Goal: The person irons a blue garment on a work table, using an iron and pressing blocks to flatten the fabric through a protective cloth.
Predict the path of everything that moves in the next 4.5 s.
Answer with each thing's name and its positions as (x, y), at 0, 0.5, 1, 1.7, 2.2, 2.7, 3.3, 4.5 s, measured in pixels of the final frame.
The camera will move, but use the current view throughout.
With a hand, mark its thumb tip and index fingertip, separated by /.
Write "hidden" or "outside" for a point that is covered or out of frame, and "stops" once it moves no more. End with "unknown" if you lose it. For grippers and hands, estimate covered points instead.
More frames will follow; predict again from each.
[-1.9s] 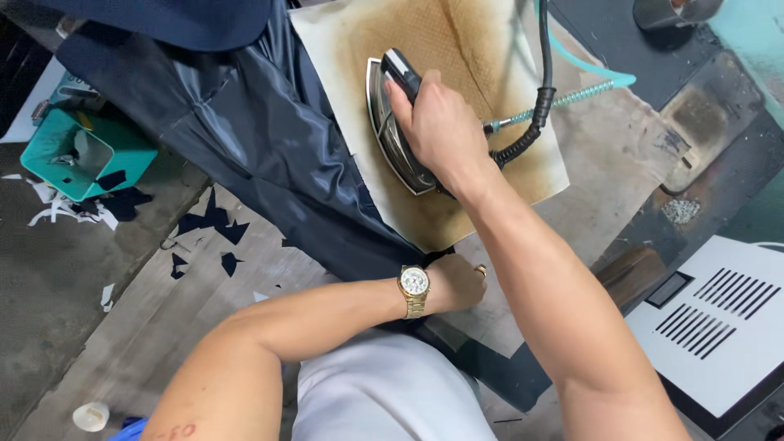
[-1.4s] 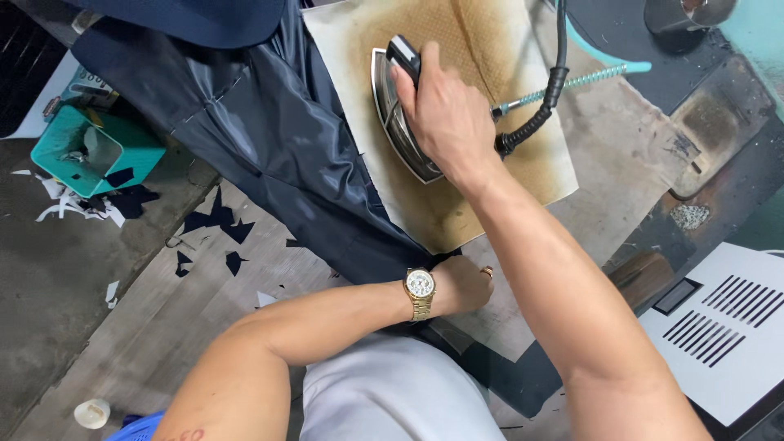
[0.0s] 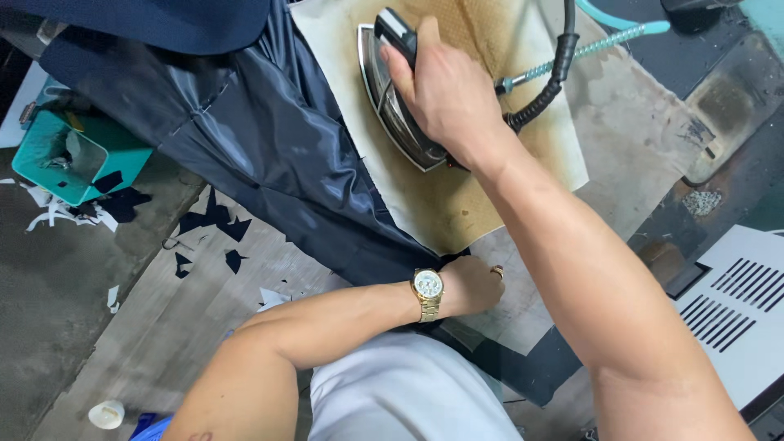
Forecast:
steam iron with black handle: (410, 96) (404, 83) (401, 92) (427, 128) (433, 127) stops
navy blue lined jacket: (251, 129) (254, 126) (245, 130) (265, 136) (263, 136) (279, 132) (265, 135) (265, 155)
scorched cream pressing cloth: (441, 98) (441, 98) (441, 98) (441, 98) (441, 98) (428, 96) (422, 74) (441, 92)
left hand: (488, 284)/(485, 290) (487, 285)/(489, 284) (485, 283)/(482, 292) (471, 256)/(465, 259) (454, 242)/(446, 252) (467, 252)/(465, 243) (453, 230)/(452, 221) (465, 252)/(473, 232)
right hand: (385, 48)/(424, 55) (378, 35)/(417, 48) (378, 37)/(404, 39) (396, 85)/(423, 80) (505, 215)/(503, 210) (472, 287)/(478, 275) (455, 228)/(465, 219) (506, 219)/(522, 208)

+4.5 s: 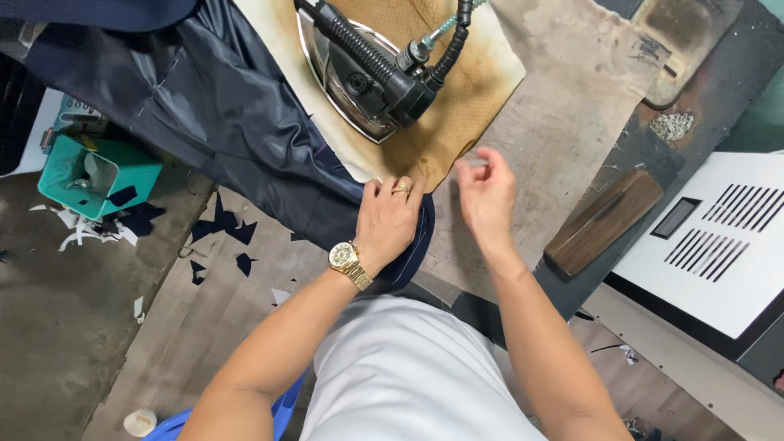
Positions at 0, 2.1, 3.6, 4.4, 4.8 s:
steam iron with black handle: (365, 76) (396, 110) (398, 101) (480, 113) (511, 121)
navy blue lined jacket: (220, 129) (196, 2) stops
dark rectangular pressing block: hidden hidden (320, 17) (375, 131) (403, 155)
dark rectangular pressing block: hidden hidden outside (318, 0) (318, 0)
right hand: (453, 161)/(470, 151) (364, 102)/(410, 123) (370, 119)/(418, 137) (445, 121)/(478, 147) (496, 129)/(525, 155)

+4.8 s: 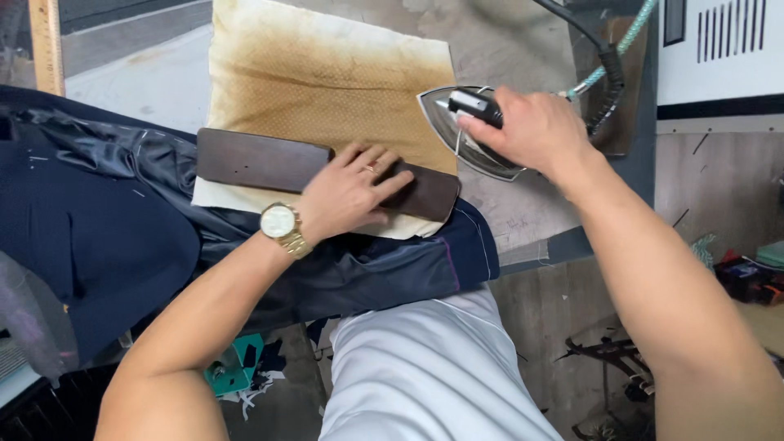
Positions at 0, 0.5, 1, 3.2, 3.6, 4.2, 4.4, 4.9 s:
steam iron with black handle: (480, 129) outside stops
navy blue lined jacket: (214, 239) (214, 239) (214, 239) (214, 239) (214, 239) (214, 239) (214, 239) (192, 301)
dark rectangular pressing block: (410, 190) (399, 182) (391, 194) stops
dark rectangular pressing block: (263, 162) (248, 157) (267, 165) (262, 183) stops
left hand: (379, 218)/(402, 174) (277, 188)/(291, 140) (303, 207)/(314, 162) unknown
right hand: (467, 123)/(506, 115) (367, 209)/(370, 176) (418, 158)/(434, 131) unknown

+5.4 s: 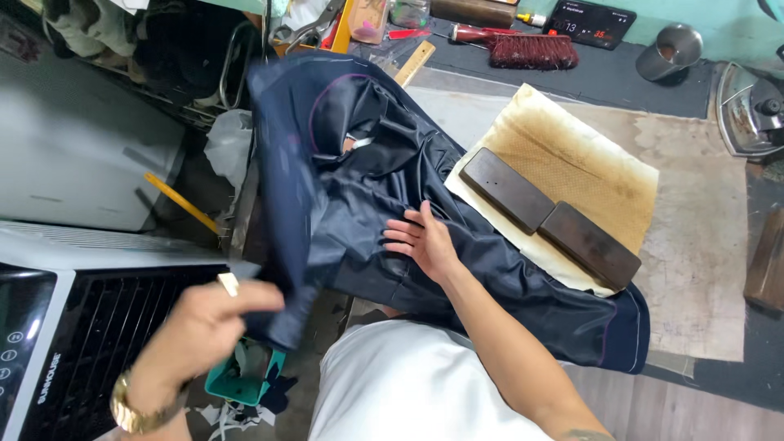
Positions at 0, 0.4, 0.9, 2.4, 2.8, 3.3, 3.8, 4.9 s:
navy blue lined jacket: (398, 220) (424, 227) (440, 246) (471, 228) (452, 224) (443, 219) (440, 214) (450, 218)
dark rectangular pressing block: (589, 246) (589, 246) (596, 242) (676, 226) stops
dark rectangular pressing block: (506, 190) (506, 190) (513, 191) (531, 115) stops
left hand: (237, 314)/(283, 299) (326, 256)/(334, 245) (505, 210)/(531, 193) (491, 126)/(505, 115) (425, 121)/(421, 111) (405, 108)/(415, 103) (408, 98)/(406, 96) (471, 176)/(464, 170)
right hand: (421, 201)/(402, 213) (391, 243)/(395, 239) (573, 252)/(582, 244) (661, 313)/(663, 311) (623, 260)/(619, 256) (509, 191)/(507, 188) (457, 197)/(457, 193) (560, 229)/(580, 233)

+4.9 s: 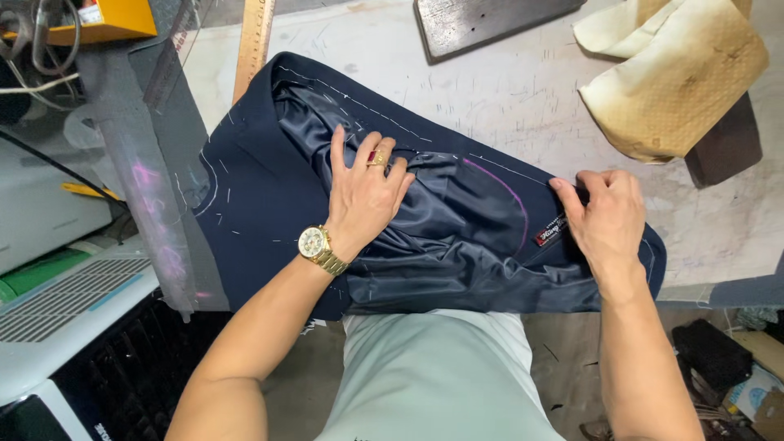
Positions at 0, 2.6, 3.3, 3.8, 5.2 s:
navy blue lined jacket: (404, 214) (434, 232) outside outside outside
left hand: (413, 171)/(402, 159) (299, 106)/(299, 102) outside outside outside
right hand: (554, 184)/(581, 180) (512, 253)/(511, 240) (568, 422)/(528, 437) outside outside

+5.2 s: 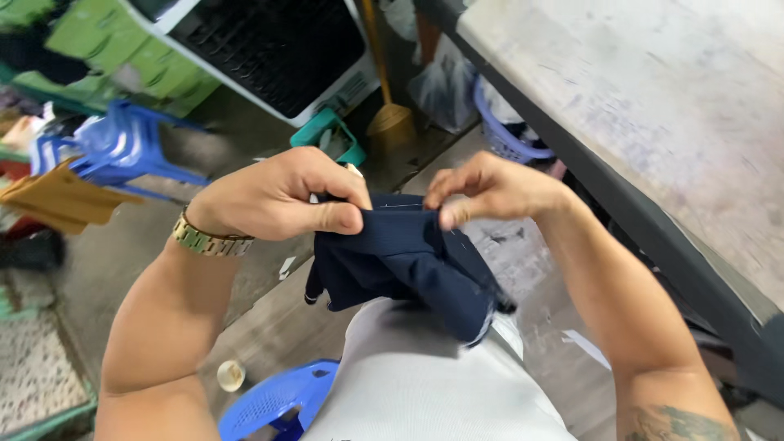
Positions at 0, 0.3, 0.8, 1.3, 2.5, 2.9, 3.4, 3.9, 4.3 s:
navy blue lined jacket: (404, 251) (413, 268) (487, 295) (497, 269) (441, 254) (407, 255) (394, 240) (449, 230) (471, 240)
left hand: (367, 215)/(367, 232) (345, 254)/(358, 254) (401, 275)/(421, 268) (391, 233)/(373, 244) (311, 182)/(287, 203) (349, 199)/(316, 219) (328, 177)/(320, 197) (386, 244)/(370, 243) (465, 243)/(432, 240)
right hand: (438, 227)/(426, 215) (482, 254)/(474, 259) (512, 252)/(496, 259) (530, 242)/(501, 226) (510, 232)/(485, 234) (456, 263)/(427, 224) (439, 243)/(432, 189) (471, 157)/(459, 134) (435, 100)/(447, 130)

